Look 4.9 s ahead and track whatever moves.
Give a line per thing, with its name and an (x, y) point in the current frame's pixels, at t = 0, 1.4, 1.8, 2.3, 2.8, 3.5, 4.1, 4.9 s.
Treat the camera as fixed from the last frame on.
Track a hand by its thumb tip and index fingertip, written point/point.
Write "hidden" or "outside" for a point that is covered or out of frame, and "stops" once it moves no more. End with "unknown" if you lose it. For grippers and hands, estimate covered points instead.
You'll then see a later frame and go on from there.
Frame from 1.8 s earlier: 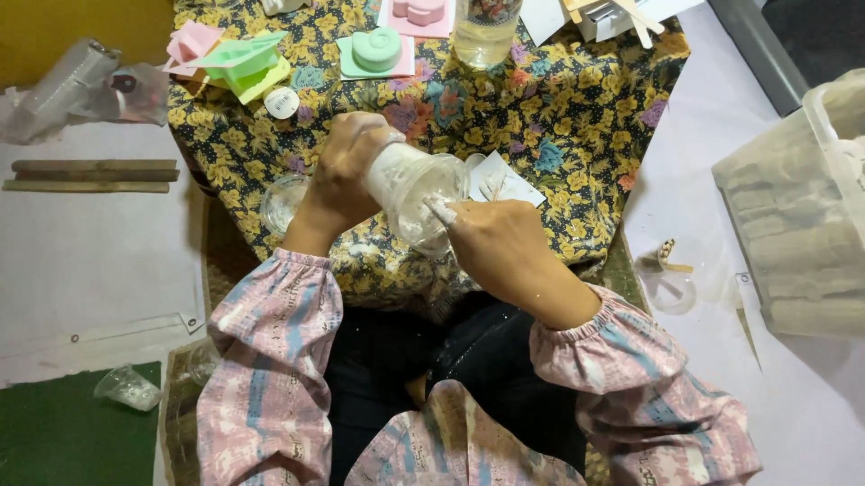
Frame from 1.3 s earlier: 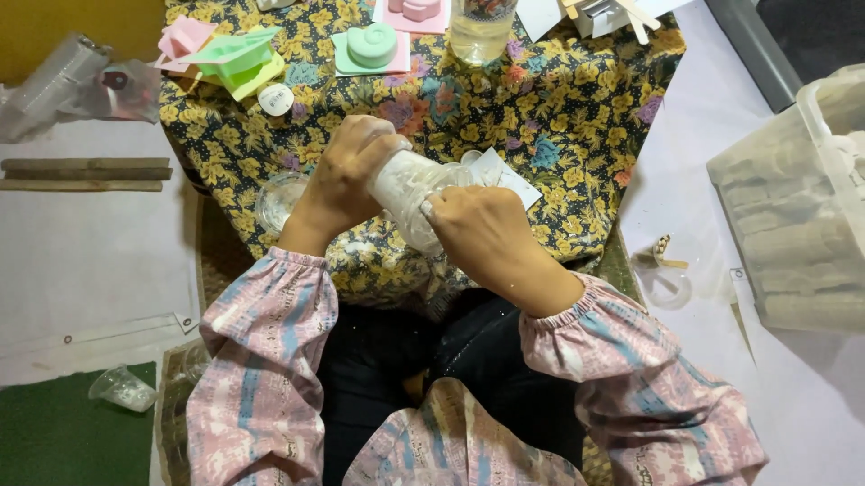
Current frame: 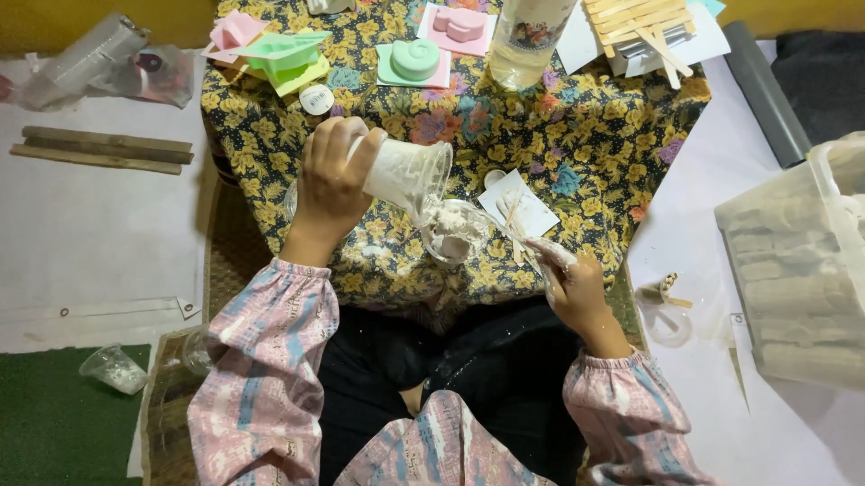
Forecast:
clear plastic cup coated with white residue: (404, 174) (126, 327) (132, 349) (219, 259) (232, 266) stops
bunch of plaster-coated wooden sticks: (514, 225) (514, 225) (514, 225) (514, 225) (514, 225) (514, 225) (518, 225) (495, 239)
left hand: (372, 158)/(382, 134) (224, 313)/(137, 314) (194, 328)/(149, 335) (252, 261)/(204, 275) (258, 287)/(218, 283) (462, 302)/(404, 246) (484, 290)/(428, 239) (475, 256)/(442, 232)
right hand: (543, 256)/(526, 244) (564, 253)/(570, 247) (569, 258)/(562, 258) (590, 238)/(585, 260) (453, 289)/(492, 223) (518, 254)/(537, 241) (541, 244)/(544, 242) (530, 246)/(537, 256)

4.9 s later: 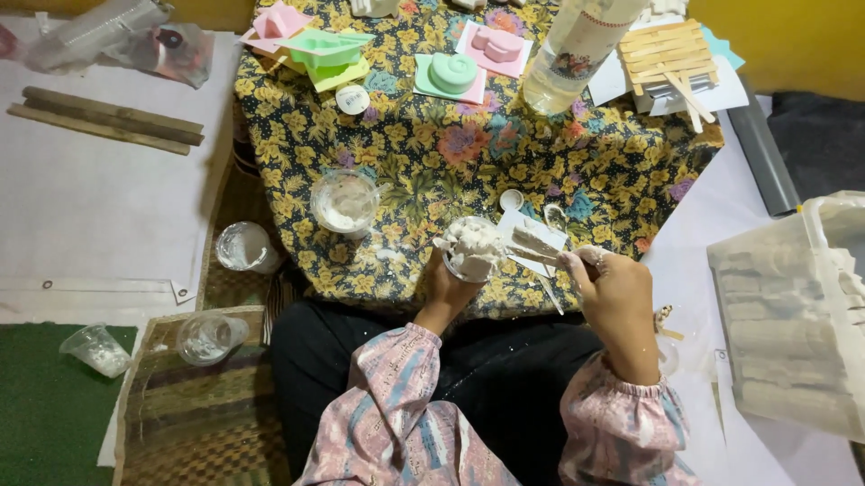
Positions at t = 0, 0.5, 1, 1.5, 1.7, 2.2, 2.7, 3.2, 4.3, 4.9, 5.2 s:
plastic cup filled with plaster clumps: (472, 250) (458, 261) (470, 268) (463, 262) (458, 263) (459, 257) (458, 254) (461, 259) (454, 259) (427, 261) (213, 229)
bunch of plaster-coated wooden sticks: (534, 247) (488, 255) (470, 266) (469, 257) (470, 255) (472, 236) (436, 275) (439, 269) (428, 269) (397, 273) (116, 248)
left hand: (496, 262)/(465, 237) (481, 260)/(456, 247) (493, 287)/(454, 245) (490, 273)/(452, 245) (480, 272)/(452, 245) (477, 264)/(452, 239) (478, 265)/(451, 237) (491, 266)/(453, 234) (482, 266)/(444, 246) (442, 273)/(398, 241) (289, 242)/(234, 207)
right hand: (566, 257)/(568, 268) (517, 246)/(528, 262) (497, 242)/(504, 249) (494, 243)/(495, 250) (494, 245)/(502, 254) (519, 241)/(528, 256) (489, 292)/(498, 290) (479, 277)/(495, 283) (471, 278)/(482, 293) (412, 281)/(455, 218) (527, 202)/(536, 180)

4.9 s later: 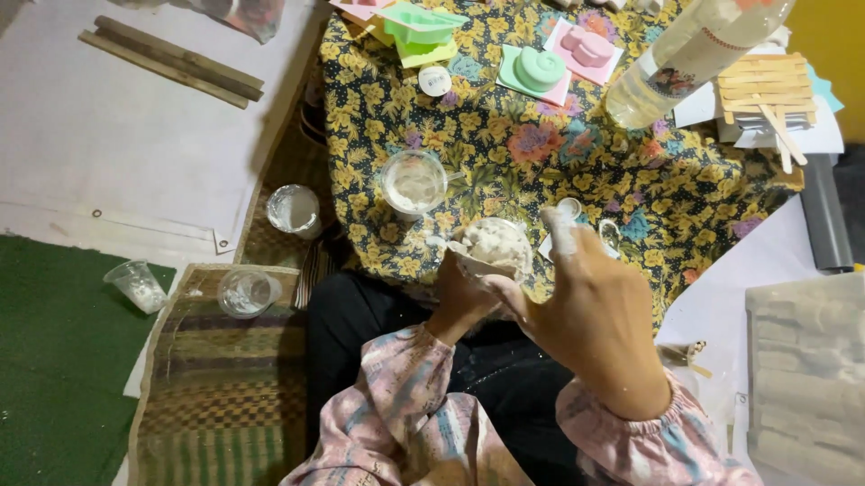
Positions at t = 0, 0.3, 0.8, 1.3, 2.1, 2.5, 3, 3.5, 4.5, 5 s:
plastic cup filled with plaster clumps: (493, 252) (317, 187) (215, 97) (236, 113) (250, 148) stops
bunch of plaster-coated wooden sticks: (473, 261) (254, 194) (175, 87) (206, 105) (223, 155) stops
left hand: (500, 266)/(462, 228) (367, 212)/(320, 169) (253, 134)/(211, 110) (262, 156)/(229, 142) (216, 192)/(178, 162) (146, 222)/(123, 199) (342, 235)/(332, 225) (332, 232)/(320, 223) stops
right hand: (500, 272)/(557, 216) (639, 211)/(653, 190) (636, 239)/(636, 234) (626, 253)/(628, 246) (593, 256)/(599, 265) (643, 268)/(644, 267) (662, 289)/(665, 284) (658, 284)/(681, 281) (647, 274)/(661, 273) (643, 286)/(647, 269)

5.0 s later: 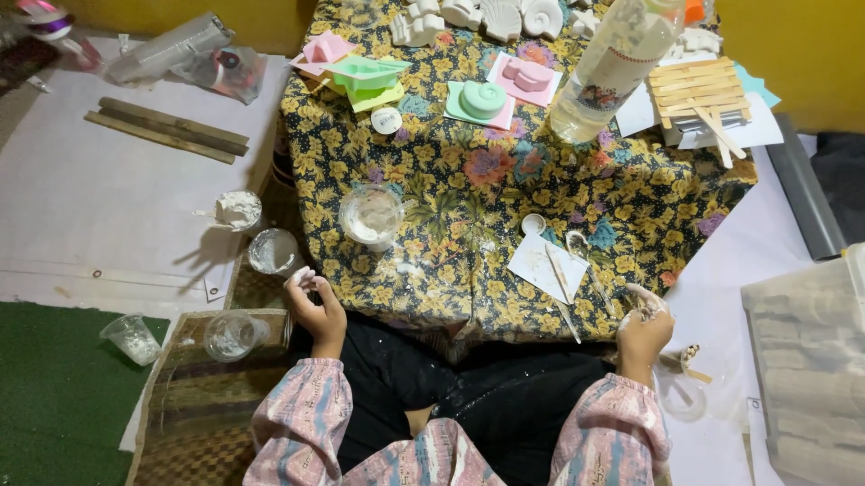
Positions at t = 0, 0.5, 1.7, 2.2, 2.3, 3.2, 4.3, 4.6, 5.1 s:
left hand: (316, 276)/(308, 269) (418, 308)/(406, 278) (505, 293)/(501, 306) (498, 270)/(497, 282) (503, 263)/(509, 273) (483, 236)/(479, 255) (497, 244)/(507, 256) (478, 232)/(488, 246) (495, 227)/(503, 214)
right hand: (630, 303)/(631, 286) (559, 292)/(537, 260) (502, 307)/(479, 283) (505, 303)/(481, 266) (516, 283)/(493, 248) (514, 272)/(503, 230) (490, 246)/(505, 224) (483, 248)/(495, 222) (490, 250)/(494, 219)

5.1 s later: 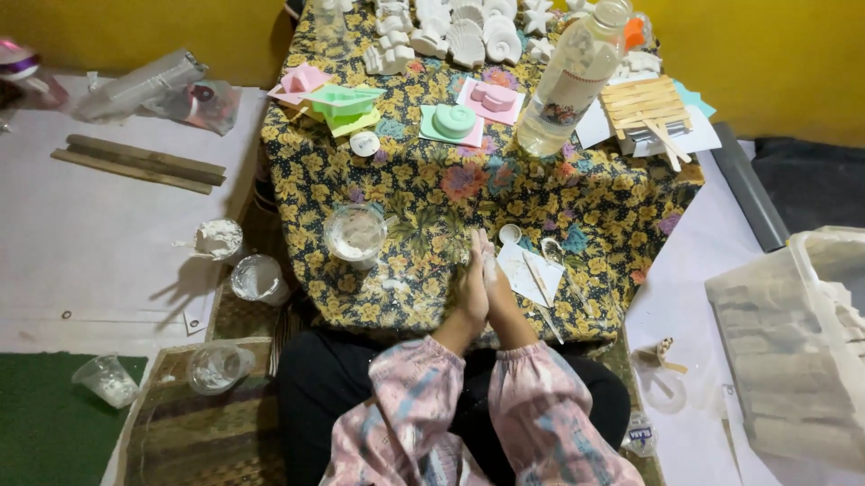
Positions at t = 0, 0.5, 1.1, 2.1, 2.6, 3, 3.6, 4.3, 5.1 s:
left hand: (468, 240)/(475, 229) (418, 226)/(464, 224) (492, 251)/(485, 285) (486, 273)/(479, 243) (469, 258)/(479, 273) (464, 263)/(474, 270) (479, 272)/(485, 275) (471, 286)/(471, 286) (464, 274)/(471, 274)
right hand: (465, 263)/(467, 235) (453, 290)/(455, 245) (478, 301)/(474, 288) (478, 243)/(481, 235) (466, 257)/(459, 248) (465, 260)/(447, 256) (469, 282)/(453, 269) (472, 293)/(456, 283) (476, 274)/(476, 300)

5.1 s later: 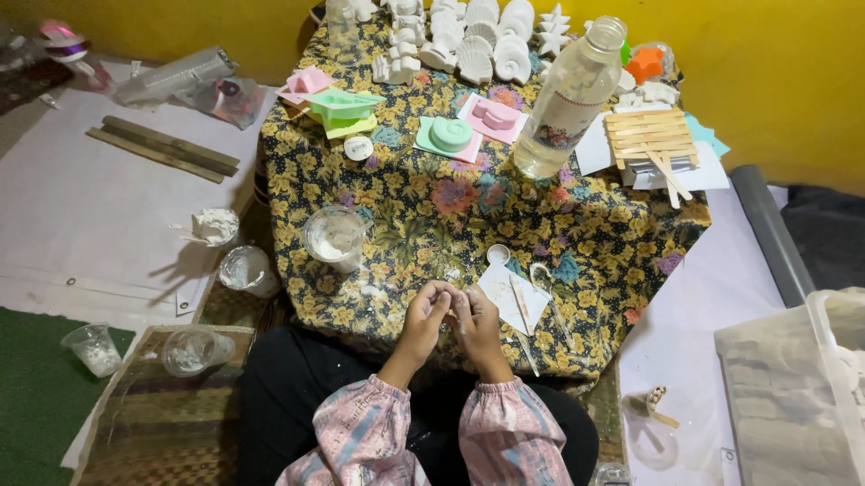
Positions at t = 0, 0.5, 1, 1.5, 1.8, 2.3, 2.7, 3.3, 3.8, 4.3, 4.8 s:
left hand: (448, 290)/(458, 292) (448, 293)/(451, 277) (494, 330)/(464, 278) (503, 325)/(493, 323) (499, 320)/(493, 320) (493, 319)/(491, 320) (502, 337)/(494, 308) (477, 299)/(488, 319) (481, 308)/(488, 310) (477, 318)/(484, 297) (455, 303)/(452, 274)
right hand: (461, 292)/(459, 318) (477, 298)/(444, 271) (533, 299)/(456, 261) (516, 311)/(463, 262) (521, 309)/(475, 261) (516, 307)/(469, 262) (518, 310)/(474, 263) (492, 300)/(464, 266) (473, 297)/(480, 269) (468, 298)/(475, 267) (443, 317)/(447, 283)

